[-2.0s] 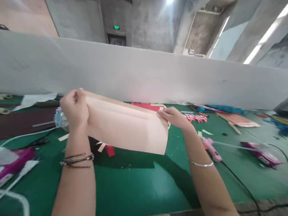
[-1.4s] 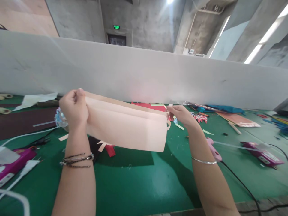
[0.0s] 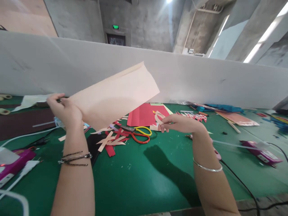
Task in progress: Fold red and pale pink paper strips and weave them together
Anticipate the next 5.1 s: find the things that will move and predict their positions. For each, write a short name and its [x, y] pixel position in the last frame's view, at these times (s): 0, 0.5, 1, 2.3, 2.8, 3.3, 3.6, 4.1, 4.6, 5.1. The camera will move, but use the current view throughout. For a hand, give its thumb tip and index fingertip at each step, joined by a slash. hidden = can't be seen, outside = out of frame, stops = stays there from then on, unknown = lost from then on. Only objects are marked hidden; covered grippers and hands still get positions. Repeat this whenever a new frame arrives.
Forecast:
pale pink paper sheet: hidden [114, 91] [123, 114] stops
long pale pink paper strip: [158, 119] [154, 120] [153, 120] [147, 123] [146, 116] [152, 153] [159, 164] [157, 167] [155, 169] [154, 168]
right hand: [154, 126]/[154, 133] [149, 127]/[153, 135] [145, 125]/[149, 132] unknown

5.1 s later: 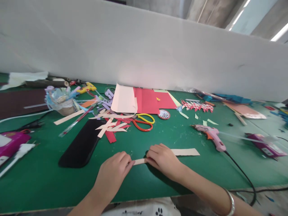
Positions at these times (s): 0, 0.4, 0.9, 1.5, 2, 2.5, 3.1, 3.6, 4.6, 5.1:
long pale pink paper strip: [157, 158] [156, 158] [158, 159] [161, 159] [162, 158] [162, 158] [161, 158] [160, 158] [148, 162] [147, 163]
left hand: [123, 160]/[119, 168] [123, 158]/[119, 167] [114, 163]/[110, 169] [138, 191]/[140, 166] [148, 199]/[142, 160] [150, 199]/[143, 161] [156, 201]/[146, 163] [154, 195]/[147, 161] [159, 206]/[158, 166] [159, 206]/[155, 166]
right hand: [137, 158]/[141, 160] [137, 157]/[142, 160] [137, 158]/[142, 160] [142, 158]/[145, 160] [156, 157]/[157, 160] [155, 155]/[159, 157] [155, 154]/[160, 157] [167, 152]/[169, 156] [163, 163]/[161, 165] [167, 159]/[169, 164]

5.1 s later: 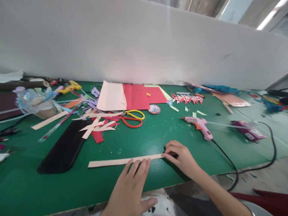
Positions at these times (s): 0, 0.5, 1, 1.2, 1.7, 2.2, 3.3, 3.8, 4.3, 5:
long pale pink paper strip: [135, 160] [134, 160] [134, 159] [135, 160] [136, 160] [137, 160] [138, 161] [137, 161] [130, 161] [138, 152]
left hand: [146, 200]/[143, 162] [151, 197]/[145, 160] [154, 193]/[145, 158] [153, 194]/[146, 158] [131, 195]/[129, 161] [108, 196]/[105, 167] [98, 200]/[101, 168] [96, 193]/[98, 170] [115, 161]/[113, 165] [127, 158]/[123, 166]
right hand: [154, 153]/[157, 158] [154, 152]/[157, 156] [157, 151]/[162, 155] [158, 151]/[163, 155] [161, 151]/[165, 155] [165, 151]/[168, 156] [136, 189]/[133, 157] [163, 171]/[160, 151] [144, 153]/[142, 155] [135, 148]/[138, 154]

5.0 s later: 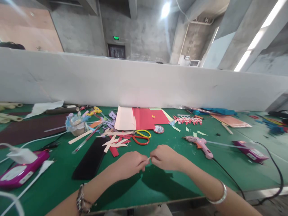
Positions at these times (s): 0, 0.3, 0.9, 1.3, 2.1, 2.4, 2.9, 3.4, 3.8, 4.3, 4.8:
long pale pink paper strip: [148, 160] [145, 158] [137, 160] [133, 164] [134, 166] [138, 164] [155, 153] [148, 155] [146, 161] [134, 167] [130, 170]
left hand: [141, 161]/[137, 170] [139, 160]/[138, 171] [133, 160]/[131, 173] [129, 164]/[125, 178] [136, 161]/[132, 164] [129, 160]/[126, 164] [102, 149]/[101, 153] [138, 158]/[133, 169] [137, 161]/[133, 172] [122, 167]/[116, 180] [126, 167]/[124, 180]
right hand: [146, 157]/[148, 164] [140, 158]/[140, 162] [155, 154]/[156, 158] [161, 145]/[158, 147] [139, 161]/[144, 167] [143, 158]/[148, 165] [159, 150]/[163, 157] [143, 156]/[142, 156] [139, 163]/[141, 165] [162, 157]/[163, 161] [144, 163]/[141, 157]

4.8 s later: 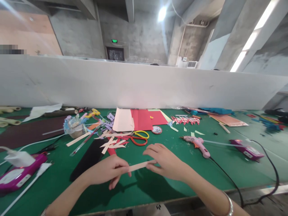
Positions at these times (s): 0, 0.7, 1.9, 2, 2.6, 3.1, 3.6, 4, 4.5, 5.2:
long pale pink paper strip: [126, 170] [126, 178] [144, 160] [146, 164] [144, 160] [131, 156] [130, 162] [136, 155] [149, 154] [146, 157]
left hand: [123, 167]/[120, 180] [132, 174]/[128, 179] [134, 164]/[131, 174] [137, 164]/[135, 175] [136, 159]/[134, 169] [122, 155]/[119, 165] [133, 157]/[132, 161] [122, 153]/[120, 159] [113, 146]/[115, 144] [138, 155]/[134, 166]
right hand: [140, 163]/[137, 157] [137, 176]/[141, 187] [150, 161]/[145, 161] [147, 163]/[141, 162] [147, 157]/[148, 162] [163, 142]/[160, 144] [138, 158]/[144, 164] [144, 153]/[147, 161] [150, 151]/[152, 159] [145, 155]/[144, 158]

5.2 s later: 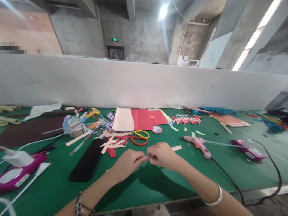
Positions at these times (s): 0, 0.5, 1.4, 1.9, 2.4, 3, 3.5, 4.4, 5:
long pale pink paper strip: [146, 158] [123, 155] [137, 157] [135, 134] [139, 166] [141, 168] [139, 171] [157, 171] [150, 178]
left hand: [138, 156]/[133, 167] [118, 154]/[115, 163] [132, 156]/[128, 161] [104, 144]/[101, 148] [128, 130]/[126, 138] [137, 142]/[136, 148] [136, 139]/[136, 148] [140, 142]/[138, 151] [140, 142]/[139, 147]
right hand: [144, 155]/[144, 158] [165, 142]/[163, 145] [135, 157]/[140, 162] [150, 145]/[153, 151] [129, 147]/[132, 153] [134, 136]/[132, 139] [136, 134]/[132, 140] [138, 132]/[138, 138] [137, 133]/[138, 137]

